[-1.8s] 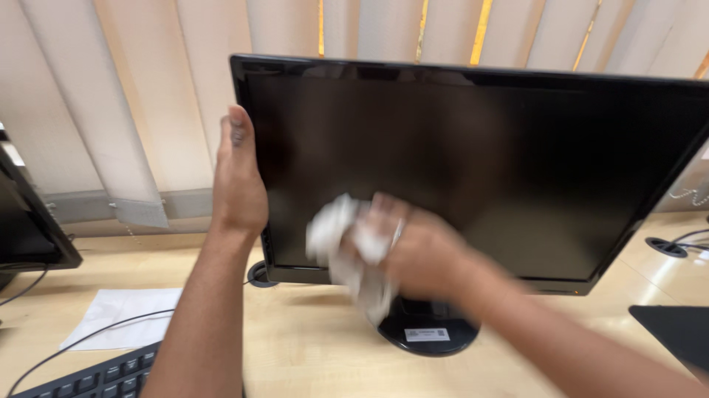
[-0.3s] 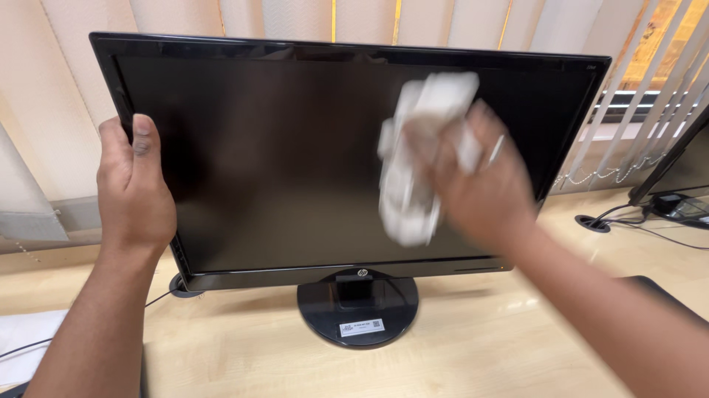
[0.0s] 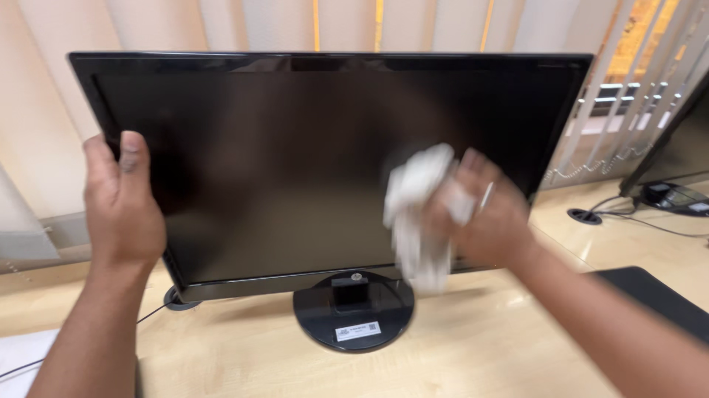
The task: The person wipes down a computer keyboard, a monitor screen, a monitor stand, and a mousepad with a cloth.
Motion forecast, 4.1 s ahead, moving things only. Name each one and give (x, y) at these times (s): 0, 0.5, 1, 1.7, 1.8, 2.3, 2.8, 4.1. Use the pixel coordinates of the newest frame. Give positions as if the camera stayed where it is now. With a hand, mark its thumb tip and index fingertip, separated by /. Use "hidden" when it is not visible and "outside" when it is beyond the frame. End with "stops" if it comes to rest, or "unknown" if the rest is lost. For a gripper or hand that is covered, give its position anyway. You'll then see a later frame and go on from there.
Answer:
white cloth: (419, 212) (447, 265) (469, 230) (184, 92) (121, 93) (539, 60) (487, 274) (426, 333)
black HP monitor: (338, 175) (332, 178) (317, 177) (329, 183) (336, 182) (317, 179) (339, 189) (335, 164)
left hand: (133, 136)/(138, 136) (137, 134)/(142, 136) (132, 137)/(134, 141) (103, 137)/(126, 130) (109, 140)/(125, 135) (128, 140)/(131, 137) (129, 183)/(108, 196) outside
right hand: (438, 215)/(422, 195) (467, 268)/(435, 251) (476, 248)/(494, 195) (203, 58)/(220, 40) (137, 58)/(154, 33) (540, 48)/(560, 32) (483, 269)/(506, 256) (445, 349)/(441, 312)

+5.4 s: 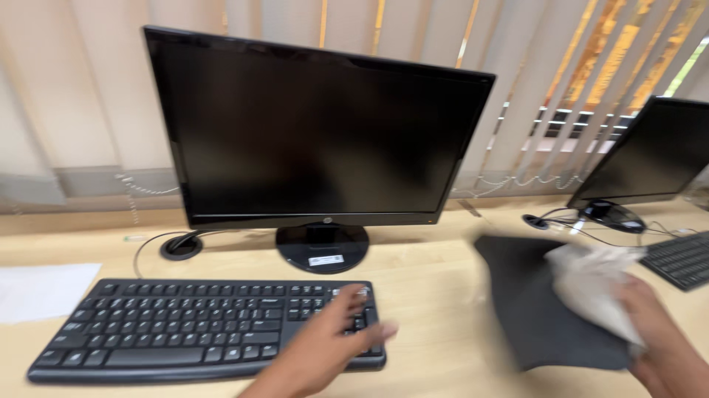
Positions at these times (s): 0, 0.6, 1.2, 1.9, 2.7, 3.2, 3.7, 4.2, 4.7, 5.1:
white cloth: (593, 282) (479, 376) (513, 302) (476, 289) (453, 301) (526, 317) (441, 386) (304, 301) (317, 298) (283, 313)
black mousepad: (548, 304) (428, 374) (357, 369) (301, 329) (289, 333) (294, 328) (302, 344) (304, 350) (321, 355) (327, 338)
left hand: (392, 331)/(358, 294) (377, 391)/(376, 328) (323, 344)/(306, 323) (278, 280)/(259, 281) (271, 285)/(254, 279) (269, 282)/(250, 279) (269, 274)/(252, 281) (267, 279)/(259, 283) (271, 290)/(268, 288) (271, 282)/(271, 272)
right hand: (563, 299)/(570, 284) (473, 396)/(477, 362) (517, 304)/(528, 284) (484, 283)/(484, 272) (469, 298)/(457, 279) (539, 316)/(533, 293) (455, 393)/(430, 360) (325, 296)/(314, 274) (335, 306)/(324, 281) (297, 351)/(281, 324)

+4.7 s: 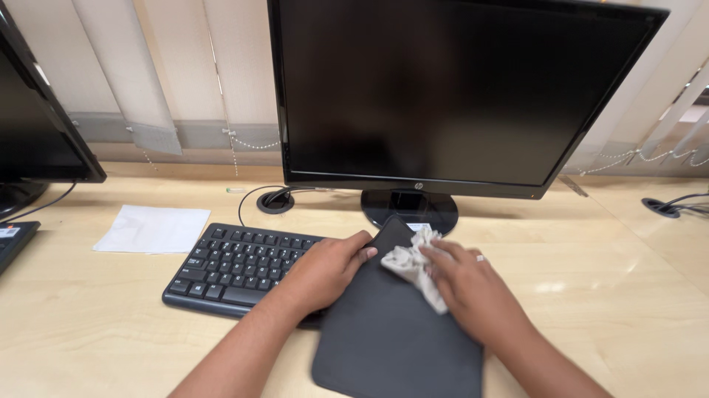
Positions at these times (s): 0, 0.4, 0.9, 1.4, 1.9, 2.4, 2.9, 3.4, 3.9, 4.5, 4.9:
white cloth: (415, 265) (385, 278) (375, 293) (407, 250) (488, 278) (495, 370) (534, 240) (640, 266) (497, 215) (515, 229) (670, 307)
black mousepad: (401, 321) (406, 305) (416, 301) (402, 308) (391, 299) (351, 287) (348, 285) (354, 299) (359, 288) (351, 309) (348, 300)
left hand: (371, 252)/(365, 248) (369, 243)/(366, 232) (363, 233)/(360, 226) (371, 242)/(367, 231) (357, 238)/(358, 224) (335, 231)/(318, 217) (340, 231)/(319, 222) (343, 229)/(323, 222) (350, 246)/(327, 245) (365, 242)/(341, 236) (352, 257)/(326, 243)
right hand: (435, 276)/(423, 248) (399, 318)/(383, 288) (364, 352)/(353, 304) (433, 255)/(414, 230) (525, 302)/(495, 272) outside/(510, 363) (549, 254)/(542, 231) (652, 287)/(650, 266) (515, 206)/(515, 203) (528, 244)/(519, 222) (700, 335)/(678, 295)

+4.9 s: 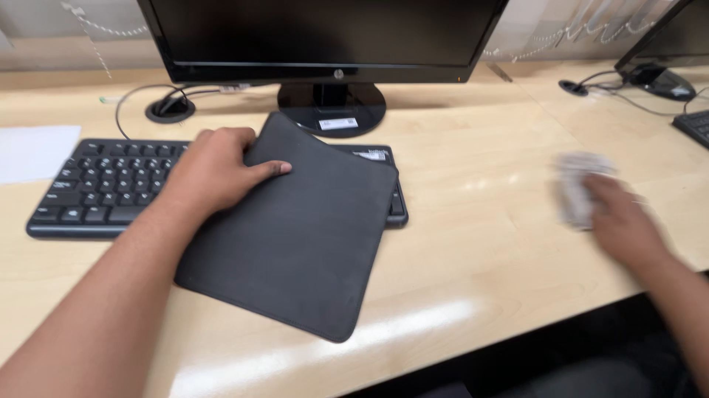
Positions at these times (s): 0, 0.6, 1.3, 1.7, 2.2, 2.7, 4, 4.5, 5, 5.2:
white cloth: (580, 188) (610, 220) (493, 177) (500, 180) (577, 140) (487, 194) (492, 214) (264, 302) (465, 250) (273, 294)
black keyboard: (211, 188) (211, 188) (211, 188) (211, 188) (211, 188) (239, 195) (296, 205) (295, 227) stops
black mousepad: (294, 227) (497, 248) (472, 237) (475, 237) (541, 188) (582, 193) stops
left hand: (283, 170)/(253, 160) (625, 91)/(626, 85) (365, 261)/(352, 172) (406, 249)/(407, 195) (480, 211)/(482, 202) (267, 244)/(238, 148) (192, 264)/(140, 196) (197, 264)/(149, 205) (197, 268)/(137, 204) (179, 241)/(143, 215)
right hand: (602, 208)/(588, 177) (622, 228)/(620, 209) (480, 204)/(492, 176) (489, 209)/(510, 181) (575, 167)/(585, 145) (510, 231)/(489, 189) (457, 251)/(496, 207) (274, 352)/(258, 305) (460, 280)/(470, 251) (278, 342)/(268, 302)

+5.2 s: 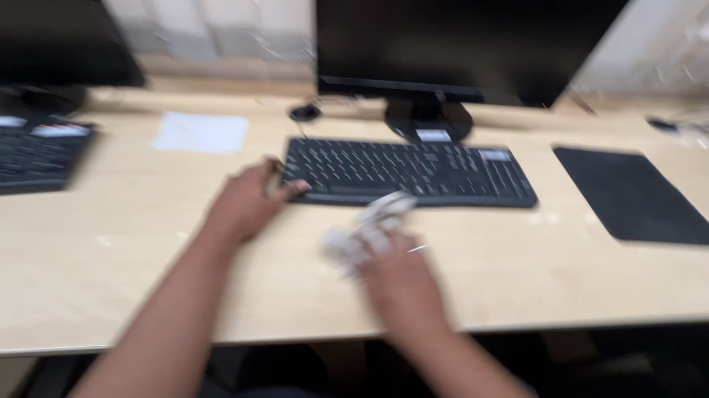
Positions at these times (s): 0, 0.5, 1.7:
white cloth: (366, 234) (574, 226) (428, 252)
left hand: (304, 187)/(274, 168) (313, 207)/(282, 189) (420, 248)/(395, 212)
right hand: (365, 269)/(361, 239) (565, 258)/(568, 234) (467, 267)/(478, 223)

